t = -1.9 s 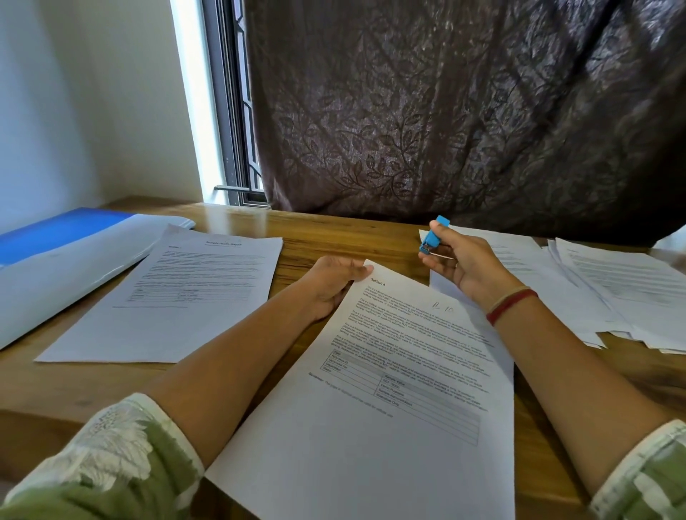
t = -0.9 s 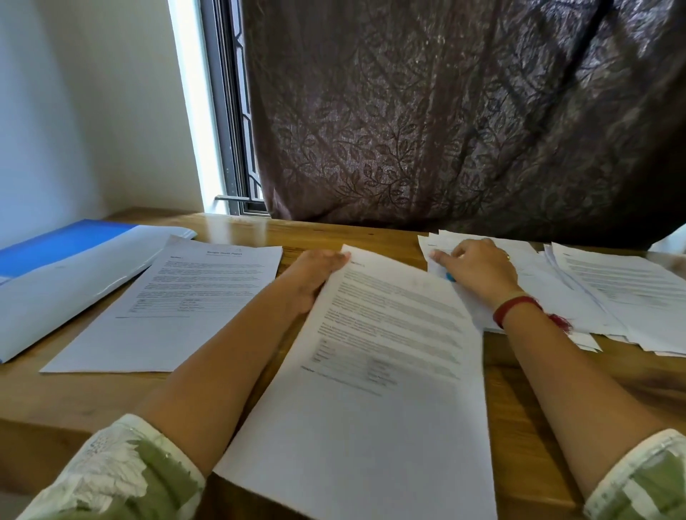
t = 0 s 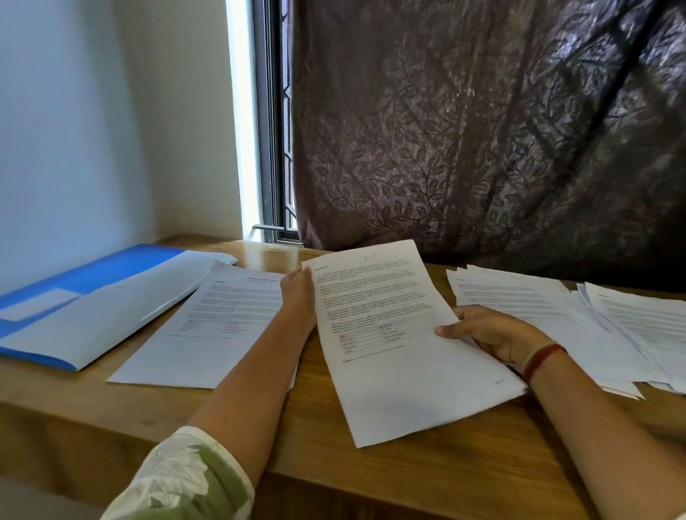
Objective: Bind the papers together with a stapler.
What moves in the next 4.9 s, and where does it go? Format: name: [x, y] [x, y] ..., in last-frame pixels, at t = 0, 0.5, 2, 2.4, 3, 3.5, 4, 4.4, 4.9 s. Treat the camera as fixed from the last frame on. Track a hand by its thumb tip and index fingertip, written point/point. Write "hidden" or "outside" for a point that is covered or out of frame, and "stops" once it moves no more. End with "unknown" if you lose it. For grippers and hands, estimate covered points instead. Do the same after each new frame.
small blue stapler: [488, 318] [492, 322] [492, 322] [462, 315] [419, 305] [329, 332] stops
stapled set of printed papers: [394, 338] [377, 306] [326, 261] [312, 311] [304, 317] [278, 311] stops
stack of loose printed sheets: [536, 319] [536, 319] [536, 319] [536, 319] [536, 319] [536, 319] [536, 319] [562, 320] [550, 318]
left hand: [309, 267]/[310, 272] [327, 296]/[327, 285] [285, 277]/[288, 281] [260, 307]/[252, 300] [307, 276]/[287, 264] [332, 272]/[325, 263] [484, 315]/[473, 301] [474, 269]/[476, 284] [492, 313]/[477, 305]
right hand: [432, 332]/[430, 327] [420, 302]/[425, 294] [429, 301]/[428, 295] [469, 300]/[480, 294] [410, 302]/[421, 300] [382, 300]/[398, 291] [525, 326]/[558, 323] [528, 324]/[560, 321] [526, 320]/[552, 321]

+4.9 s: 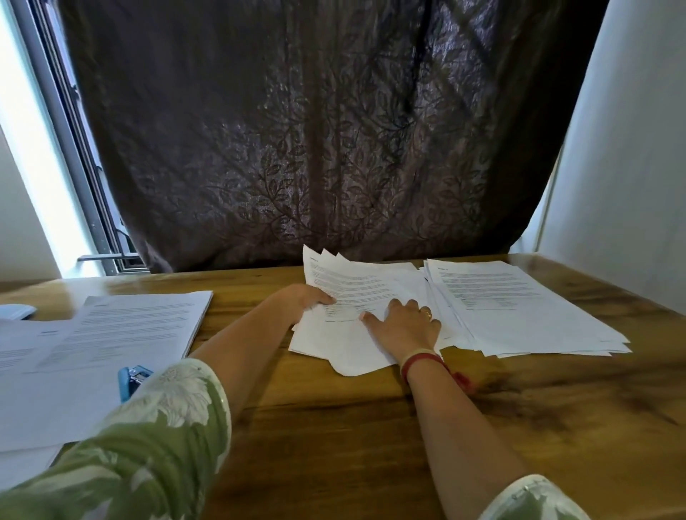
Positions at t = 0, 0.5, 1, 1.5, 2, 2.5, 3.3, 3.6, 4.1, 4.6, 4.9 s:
stack of loose printed sheets: [364, 309] [371, 300] [359, 299] [277, 328] [277, 334] [285, 376] [279, 387] [282, 388] [274, 381] [282, 380] [277, 373]
left hand: [337, 309]/[329, 302] [364, 284]/[360, 285] [325, 298]/[325, 286] [245, 326]/[249, 300] [232, 308]/[236, 301] [238, 325]/[237, 318] [232, 313]/[237, 315] [242, 316]/[237, 316] [223, 322]/[222, 312] [245, 321]/[243, 304] [237, 328]/[206, 304]
right hand: [363, 310]/[392, 304] [379, 306]/[400, 307] [374, 297]/[391, 299] [333, 303]/[335, 302] [331, 319]/[328, 307] [337, 333]/[319, 310] [334, 311]/[330, 291] [316, 314]/[353, 283] [311, 321]/[312, 310] [334, 305]/[345, 293] [339, 288]/[343, 295]

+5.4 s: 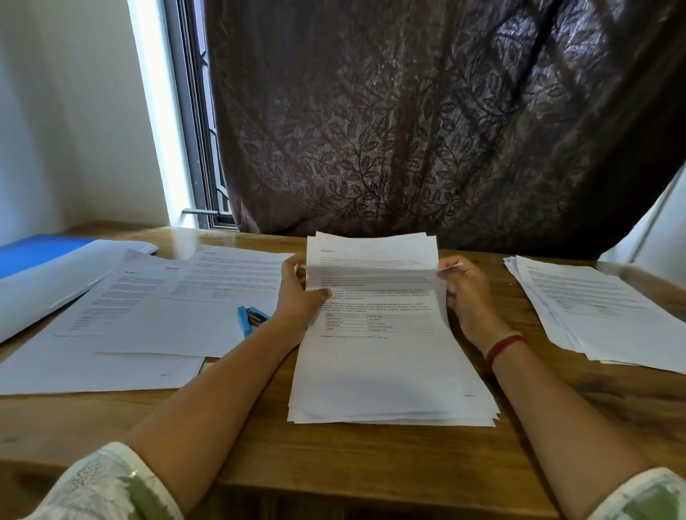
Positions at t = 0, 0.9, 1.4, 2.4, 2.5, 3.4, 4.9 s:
stack of loose printed sheets: [381, 330] [393, 340] [391, 337] [387, 336] [388, 336] [380, 337] [384, 343]
left hand: [330, 283]/[306, 253] [341, 287]/[343, 283] [337, 282]/[338, 274] [330, 280]/[331, 266] [331, 281]/[330, 267] [328, 267]/[332, 270] [320, 279]/[319, 271]
right hand: [435, 261]/[432, 269] [453, 263]/[454, 262] [461, 252]/[456, 250] [452, 266]/[449, 266] [447, 260]/[442, 260] [431, 271]/[436, 269] [457, 272]/[474, 248]

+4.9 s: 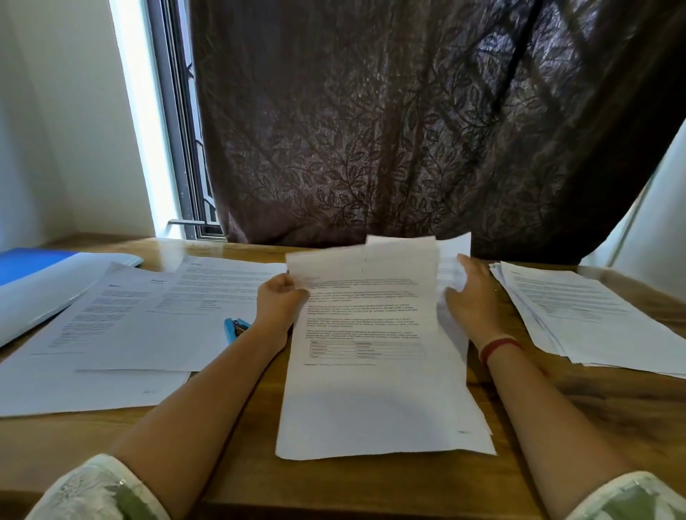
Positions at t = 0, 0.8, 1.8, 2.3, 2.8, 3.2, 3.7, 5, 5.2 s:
stack of loose printed sheets: [373, 352] [374, 354] [373, 361] [373, 363] [366, 354] [367, 333] [366, 336] [368, 350] [366, 344]
left hand: [308, 289]/[307, 281] [304, 295]/[314, 289] [306, 275]/[305, 279] [313, 284]/[317, 276] [302, 277]/[301, 270] [317, 296]/[317, 286] [312, 300]/[312, 285] [330, 288]/[324, 279] [328, 291]/[320, 275]
right hand: [442, 279]/[459, 255] [425, 47]/[404, 1] [414, 310]/[410, 300] [422, 280]/[419, 291] [393, 320]/[384, 292] [402, 308]/[400, 285] [414, 282]/[423, 278] [429, 264]/[430, 268] [419, 263]/[409, 264]

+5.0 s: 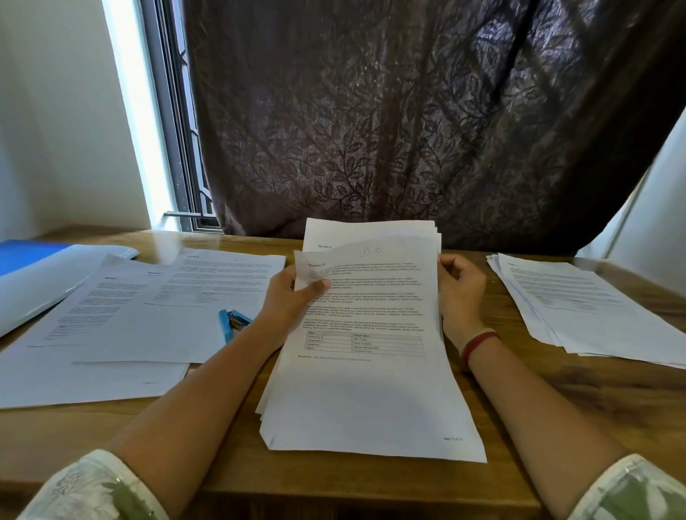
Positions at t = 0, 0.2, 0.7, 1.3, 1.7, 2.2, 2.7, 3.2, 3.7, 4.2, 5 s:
stack of loose printed sheets: [367, 341] [365, 335] [366, 332] [368, 332] [367, 331] [362, 334] [367, 334] [367, 331] [363, 339] [358, 339] [371, 322]
left hand: [329, 279]/[322, 270] [327, 283]/[319, 266] [317, 267]/[317, 267] [316, 277]/[317, 278] [314, 277]/[315, 280] [312, 277]/[303, 259] [307, 265]/[309, 273] [311, 267]/[311, 271] [304, 267]/[310, 275] [304, 273]/[307, 269] [316, 284]/[314, 276]
right hand: [428, 256]/[429, 260] [418, 254]/[408, 255] [439, 237]/[418, 247] [438, 255]/[434, 256] [437, 246]/[437, 236] [420, 281]/[409, 280] [421, 265]/[437, 261] [436, 258]/[430, 252] [466, 227]/[448, 244] [420, 258]/[416, 261] [412, 283]/[404, 276]

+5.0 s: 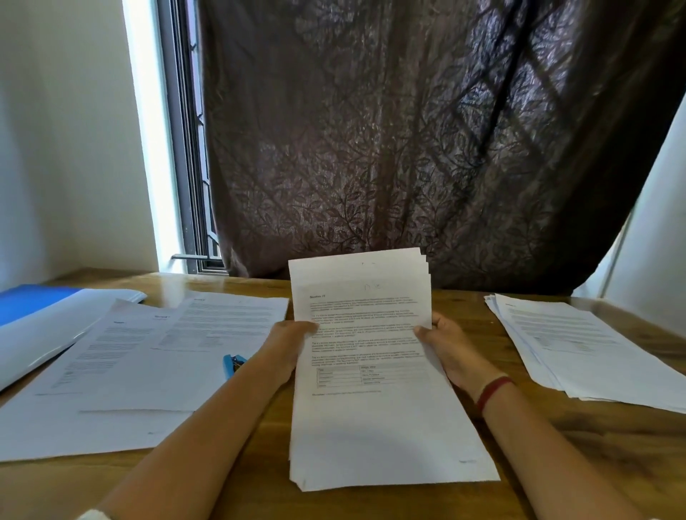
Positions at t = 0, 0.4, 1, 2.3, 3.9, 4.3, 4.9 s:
stack of loose printed sheets: [373, 367] [372, 328] [366, 269] [368, 270] [401, 334] [394, 365] [357, 405]
left hand: [319, 328]/[317, 320] [322, 275]/[324, 271] [309, 269]/[301, 261] [303, 296]/[303, 289] [334, 325]/[338, 311] [332, 340]/[333, 338] [298, 333]/[288, 325]
right hand: [412, 326]/[404, 320] [416, 307]/[415, 295] [417, 280]/[428, 260] [418, 299]/[418, 282] [454, 319]/[446, 321] [454, 328]/[451, 329] [406, 336]/[397, 338]

